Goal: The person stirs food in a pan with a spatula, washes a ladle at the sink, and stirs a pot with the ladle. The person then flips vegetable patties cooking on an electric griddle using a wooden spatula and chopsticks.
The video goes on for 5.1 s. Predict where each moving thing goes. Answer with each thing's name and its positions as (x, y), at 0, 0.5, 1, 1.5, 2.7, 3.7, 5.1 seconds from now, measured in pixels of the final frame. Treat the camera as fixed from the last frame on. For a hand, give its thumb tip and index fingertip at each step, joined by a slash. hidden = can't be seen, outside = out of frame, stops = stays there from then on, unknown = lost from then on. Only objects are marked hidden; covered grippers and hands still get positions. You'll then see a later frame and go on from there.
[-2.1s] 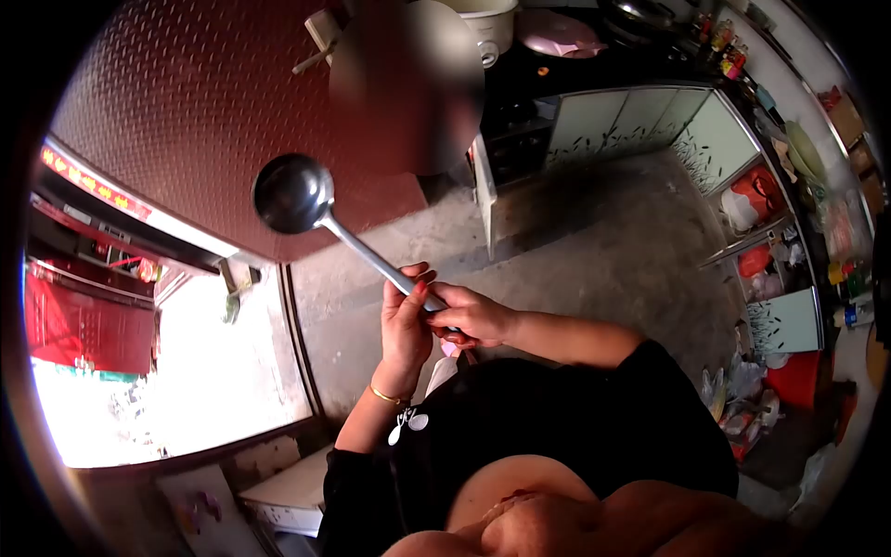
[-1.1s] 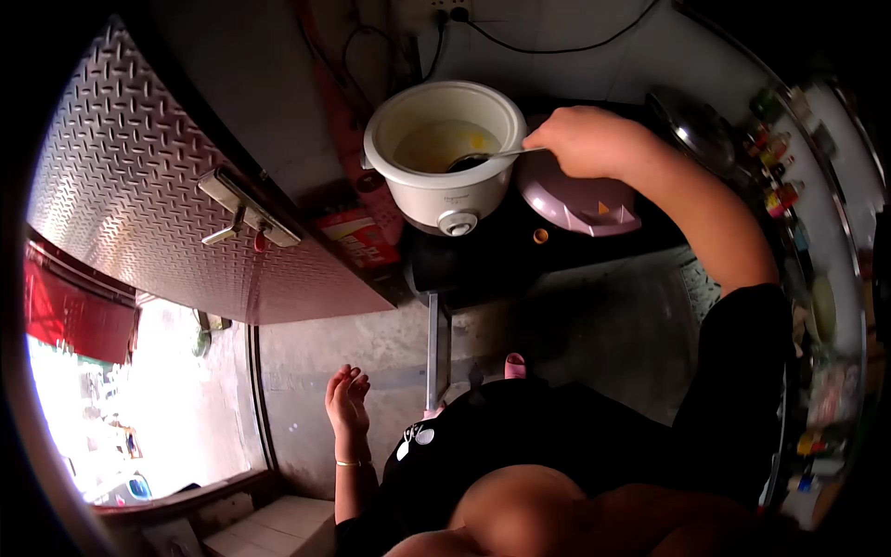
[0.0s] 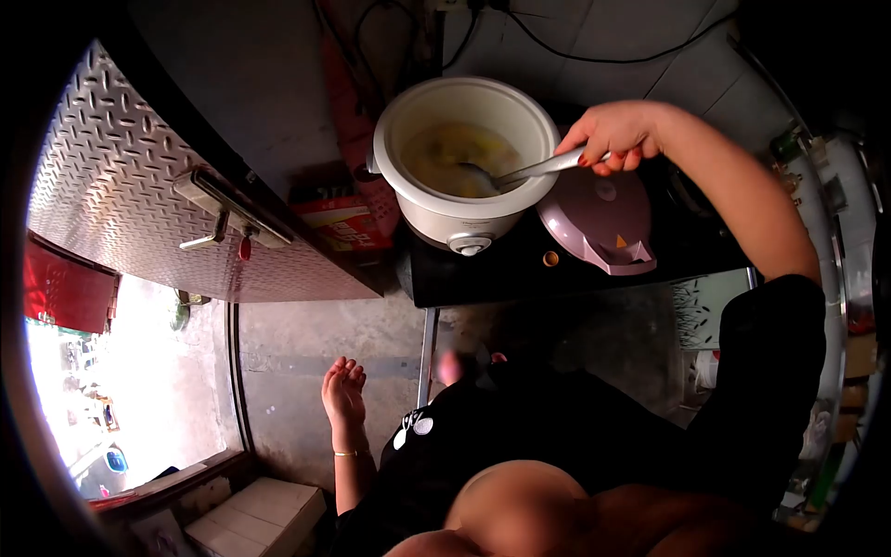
steel ladle: (521, 174) (516, 145) (492, 157) (471, 177) stops
pink electric griddle with hinged lid: (596, 213) (596, 213) (596, 213) (596, 213) (611, 201) (613, 203) (590, 75)
left hand: (341, 369)/(342, 359) (333, 360)/(336, 350) (351, 350)/(354, 343) (516, 327)/(519, 316) (642, 270)/(646, 261) (654, 271)/(654, 262) (598, 7)/(609, 4)
right hand: (592, 164)/(560, 158) (594, 174)/(571, 151) (515, 222)/(493, 199) (644, 332)/(639, 316) (709, 309)/(702, 302) (704, 306)/(697, 300) (717, 333)/(711, 326)

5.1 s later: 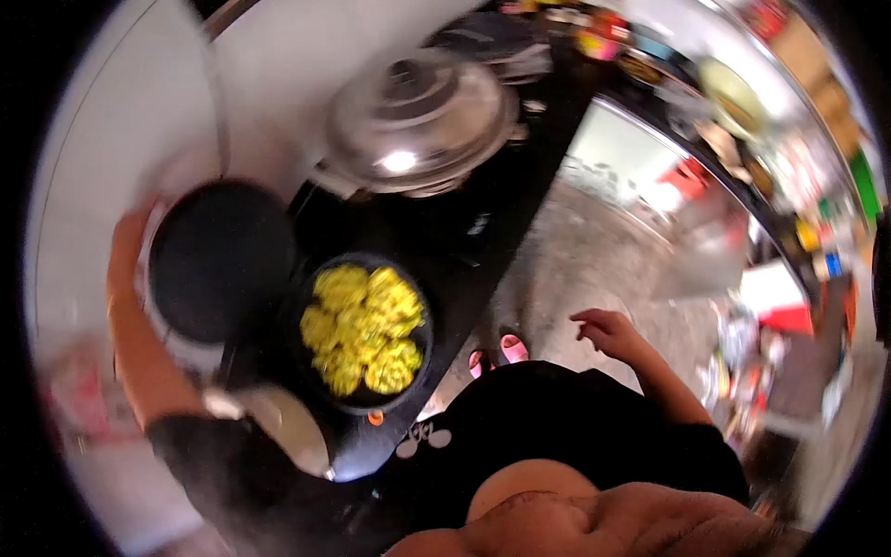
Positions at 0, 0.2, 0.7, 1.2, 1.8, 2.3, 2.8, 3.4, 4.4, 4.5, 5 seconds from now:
wooden spatula: hidden hidden (699, 74) (677, 59) (666, 59) (693, 50) (507, 324) (429, 371) (444, 480) (478, 461) (587, 285)
left hand: (152, 215)/(152, 193) (148, 208)/(145, 196) (124, 227)/(122, 224) (360, 300)/(313, 296) (551, 424)/(526, 424) (505, 443)/(485, 441) (499, 524)/(488, 519) (512, 519)/(503, 515) (470, 450)/(475, 423) (474, 414)/(487, 391) (535, 312)/(533, 297)
right hand: (585, 328)/(574, 321) (589, 333)/(576, 322) (635, 234)/(623, 226) (693, 88)/(691, 80) (684, 81)/(683, 77) (699, 92)/(691, 85) (578, 265)/(544, 249) (486, 286)/(450, 293) (488, 411)/(438, 371) (497, 413)/(445, 374) (628, 232)/(600, 213)

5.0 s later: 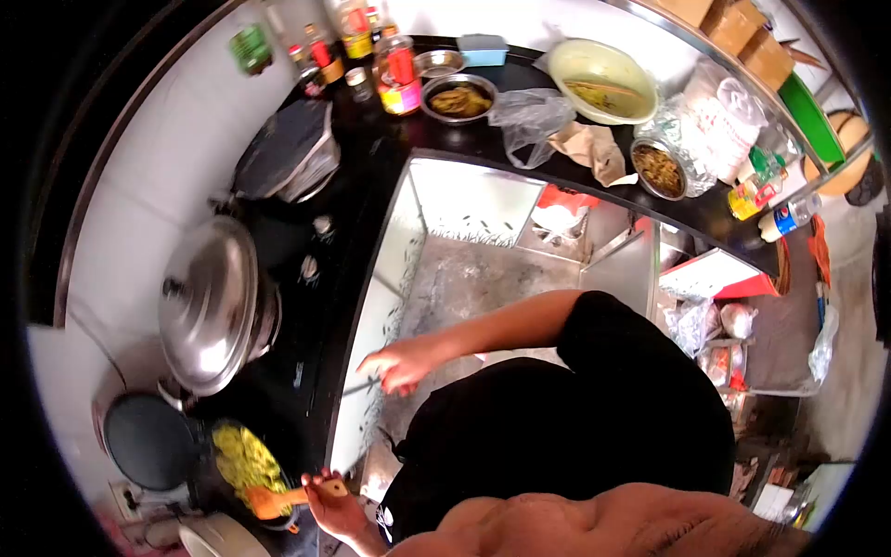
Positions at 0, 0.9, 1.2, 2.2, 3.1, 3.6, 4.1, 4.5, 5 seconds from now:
wooden spatula: (290, 497) (306, 418) (317, 378) (317, 489) (300, 556) outside outside (291, 555) (280, 532)
pair of wooden chopsticks: (604, 86) (604, 86) (591, 91) (588, 71) (222, 405) (256, 455) (280, 458) (270, 455) (256, 453)
left hand: (303, 488)/(303, 474) (292, 422)/(296, 420) (331, 374)/(342, 369) (346, 473)/(339, 464) outside/(336, 548) outside outside outside (297, 545)/(293, 533)
right hand: (388, 390)/(362, 370) (633, 93)/(630, 94) (621, 90)/(620, 91) (626, 76)/(622, 71) (189, 384)/(180, 396) (226, 450)/(232, 454) (255, 449)/(259, 455) (243, 441)/(248, 450) (226, 441)/(231, 448)

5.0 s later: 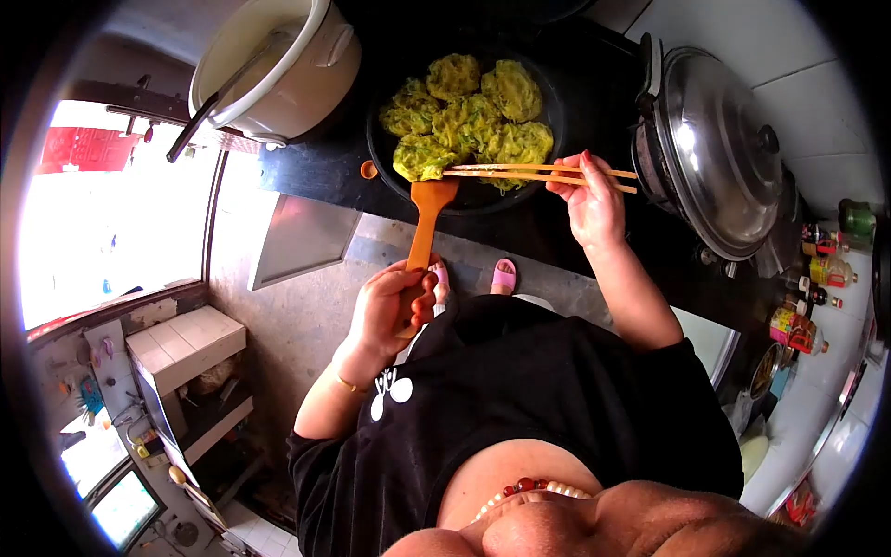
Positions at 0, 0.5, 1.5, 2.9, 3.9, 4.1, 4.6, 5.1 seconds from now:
wooden spatula: (425, 230) (415, 214) (372, 189) (468, 217) (462, 191) (453, 175) (466, 181) (477, 191)
pair of wooden chopsticks: (540, 174) (510, 159) (504, 216) (545, 237) (608, 191) (604, 190) (588, 205) (599, 203)
vegetable patty: (517, 150) (517, 150) (517, 150) (517, 150) (505, 134) (493, 132) (522, 161) (523, 152)
left hand: (414, 271)/(435, 260) (408, 259)/(418, 237) (321, 258)/(335, 223) (430, 250)/(457, 243) (435, 237)/(447, 220) (413, 221)/(428, 191) (411, 247)/(422, 210) (412, 251)/(427, 217)
right hand: (591, 158)/(575, 160) (529, 156)/(515, 158) (522, 210)/(507, 211) (541, 274)/(544, 248) (615, 200)/(609, 188) (620, 192)/(605, 183) (590, 208)/(585, 202) (615, 202)/(602, 196)

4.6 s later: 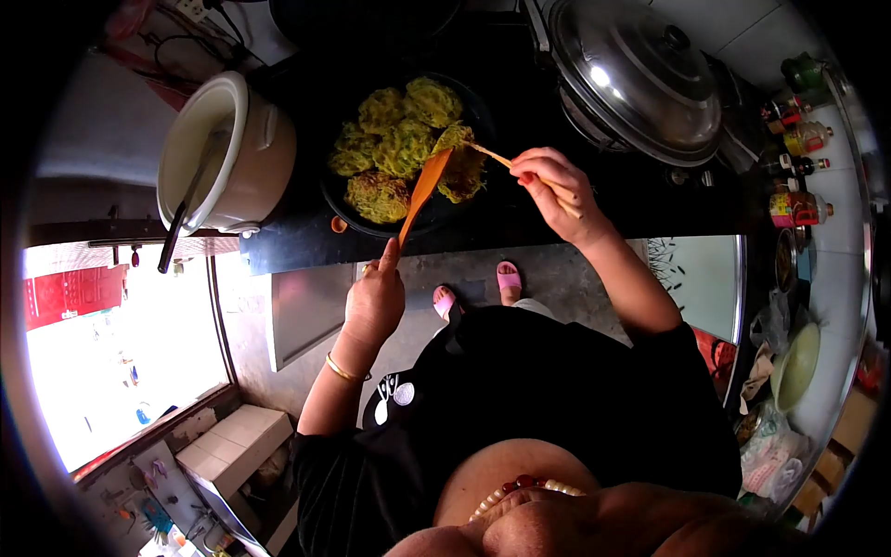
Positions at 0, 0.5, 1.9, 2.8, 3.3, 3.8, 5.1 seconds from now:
wooden spatula: (419, 199) (432, 204) (393, 193) (364, 186) (382, 178) (385, 181) (407, 126)
pair of wooden chopsticks: (523, 173) (533, 167) (449, 164) (493, 161) (478, 161) (459, 159) (485, 140)
vegetable patty: (404, 148) (404, 148) (386, 142) (396, 152) stops
left hand: (393, 276)/(390, 240) (395, 278)/(397, 244) (390, 223)/(398, 216) (362, 266)/(354, 238) (375, 264)/(369, 234) (380, 234)/(392, 221) (393, 190)/(387, 163)
right hand: (527, 175)/(520, 171) (546, 159)/(534, 159) (463, 179)/(452, 171) (506, 153)/(495, 153) (478, 159)/(467, 156) (471, 180)/(456, 172) (486, 139)/(479, 133)

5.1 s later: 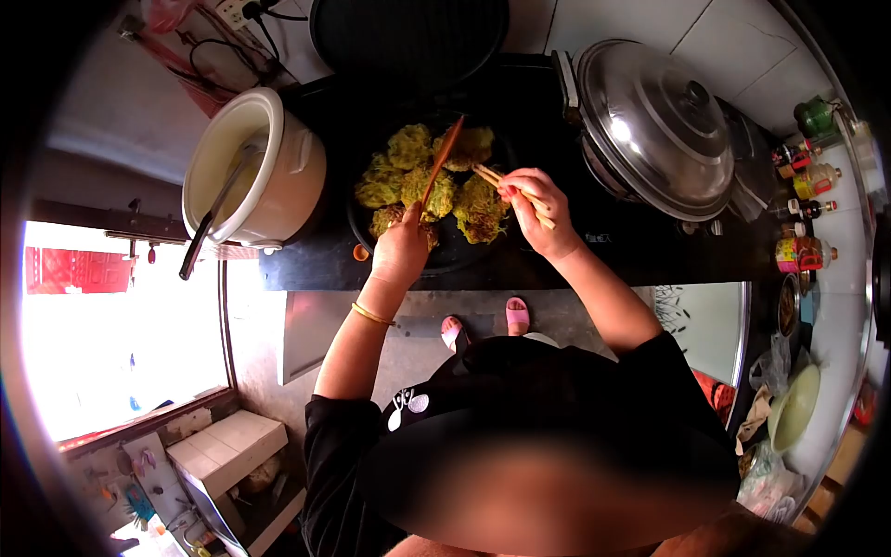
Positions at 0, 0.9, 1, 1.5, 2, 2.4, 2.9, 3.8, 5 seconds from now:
wooden spatula: (437, 167) (378, 221) (377, 223) (377, 220) (403, 209) (411, 191) (401, 187) (355, 202) (337, 266)
pair of wooden chopsticks: (512, 192) (483, 181) (465, 185) (453, 175) (454, 162) (457, 159) (437, 162) (462, 165) (403, 233)
vegetable patty: (409, 146) (409, 146) (409, 146) (409, 146) (409, 146) (404, 139) (390, 135) (402, 145) (388, 154)
left hand: (419, 228)/(415, 200) (374, 267)/(387, 254) (373, 266)/(387, 253) (370, 267)/(385, 250) (391, 236)/(410, 230) (410, 210)/(422, 202) (407, 214)/(413, 204) (366, 257)/(370, 241) (338, 315)/(349, 299)
right hand: (513, 190)/(508, 184) (485, 184)/(481, 177) (467, 190)/(461, 185) (453, 176)/(444, 174) (454, 165)/(447, 159) (458, 157)/(452, 154) (440, 171)/(433, 163) (458, 162)/(452, 157) (403, 240)/(392, 238)

